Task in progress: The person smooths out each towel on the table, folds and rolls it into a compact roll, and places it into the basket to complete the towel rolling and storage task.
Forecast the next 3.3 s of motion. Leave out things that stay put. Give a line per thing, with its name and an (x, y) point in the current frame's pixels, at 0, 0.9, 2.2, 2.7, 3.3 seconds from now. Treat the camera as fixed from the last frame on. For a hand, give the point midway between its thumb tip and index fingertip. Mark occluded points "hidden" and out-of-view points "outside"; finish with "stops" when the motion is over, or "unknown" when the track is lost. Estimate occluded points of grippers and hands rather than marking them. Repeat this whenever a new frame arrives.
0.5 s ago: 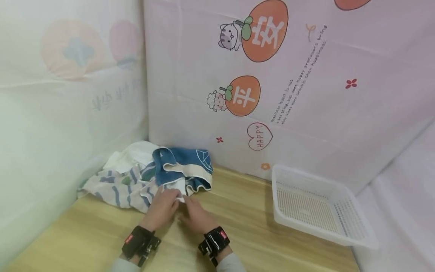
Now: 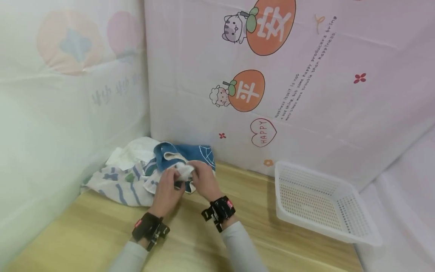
white towel: (184, 172) (202, 174) (213, 178) (221, 186) (223, 202)
grey towel with blue stripes: (122, 185) (122, 185) (135, 187) (129, 171) (141, 181)
left hand: (185, 180) (173, 155) (190, 188) (160, 163) (194, 186)
right hand: (192, 168) (240, 181) (245, 174) (270, 183) (250, 235)

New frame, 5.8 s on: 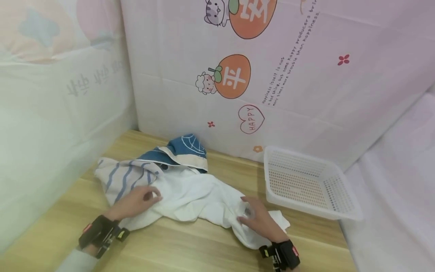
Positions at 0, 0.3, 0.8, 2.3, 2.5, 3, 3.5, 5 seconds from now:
white towel: (198, 198) (199, 197) hidden (194, 219) (196, 221) (196, 220) (187, 215) (189, 194)
grey towel with blue stripes: (124, 177) (124, 177) (113, 163) (96, 162) stops
left hand: (165, 200) (163, 181) (160, 165) (161, 175) (161, 172) (157, 168) (137, 146) (131, 180)
right hand: (243, 210) (246, 222) unknown

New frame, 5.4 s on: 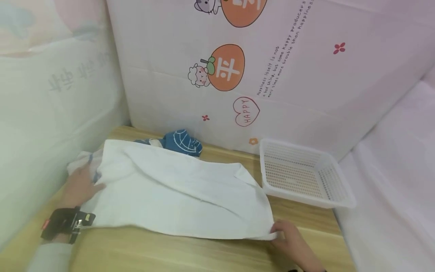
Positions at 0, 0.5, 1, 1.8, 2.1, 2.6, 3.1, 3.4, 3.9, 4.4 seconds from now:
white towel: (180, 193) (179, 199) (178, 199) (178, 199) (177, 201) (174, 203) stops
left hand: (105, 175) (111, 157) (130, 153) (128, 185) (123, 194) (114, 194) (145, 156) (147, 154) (139, 146) (130, 144)
right hand: (275, 240) (270, 245) (257, 227) (245, 185) (248, 178) (244, 186) (239, 212) (240, 216) (243, 178) (248, 172)

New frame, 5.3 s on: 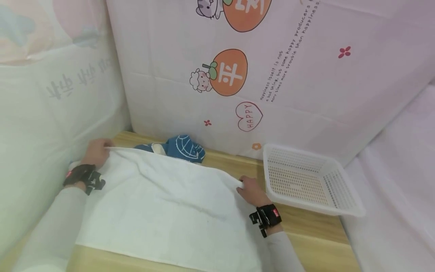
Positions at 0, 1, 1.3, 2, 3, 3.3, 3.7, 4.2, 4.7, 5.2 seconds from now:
white towel: (173, 210) (178, 202) (177, 192) (175, 203) (173, 213) (174, 213) (174, 212) (168, 211) (185, 212) (198, 206)
left hand: (114, 148) (107, 131) (104, 124) (92, 174) (90, 194) (86, 192) (78, 205) (72, 170) (145, 143) (241, 206)
right hand: (242, 187) (270, 167) (274, 160) (273, 206) (262, 224) (275, 217) (273, 222) (260, 217) (263, 215) (250, 212)

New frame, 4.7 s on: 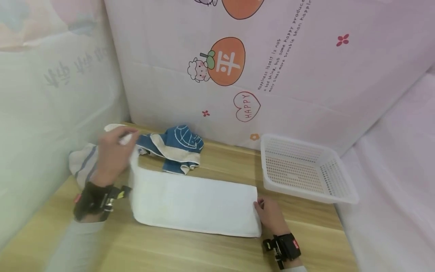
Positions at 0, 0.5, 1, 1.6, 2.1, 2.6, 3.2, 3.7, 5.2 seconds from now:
white towel: (184, 201) (197, 195) (207, 202) (213, 200) (213, 206) (213, 209) (210, 210) (207, 204) (222, 188)
left hand: (143, 133) (239, 195) (185, 197) (174, 212) (169, 215) (166, 219) (182, 208) (183, 212) (212, 225)
right hand: (260, 204) (247, 201) (242, 203) (258, 192) (262, 210) (263, 220) (239, 219) (238, 200) (227, 215)

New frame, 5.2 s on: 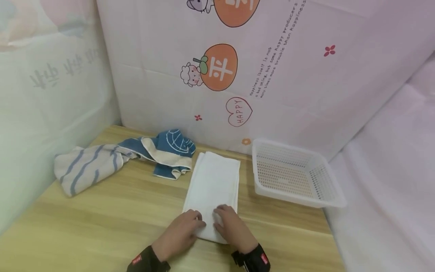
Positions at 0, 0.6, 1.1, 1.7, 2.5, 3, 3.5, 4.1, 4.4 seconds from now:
white towel: (213, 193) (213, 190) (212, 192) (212, 192) (213, 192) (216, 197) (212, 198) (210, 205) (211, 202)
left hand: (204, 230) (205, 222) (205, 227) (209, 220) (206, 216) (206, 215) (208, 216) (207, 214) (207, 208)
right hand: (219, 219) (219, 235) (221, 228) (222, 228) (225, 226) (220, 219) (222, 222) (222, 218) (224, 218)

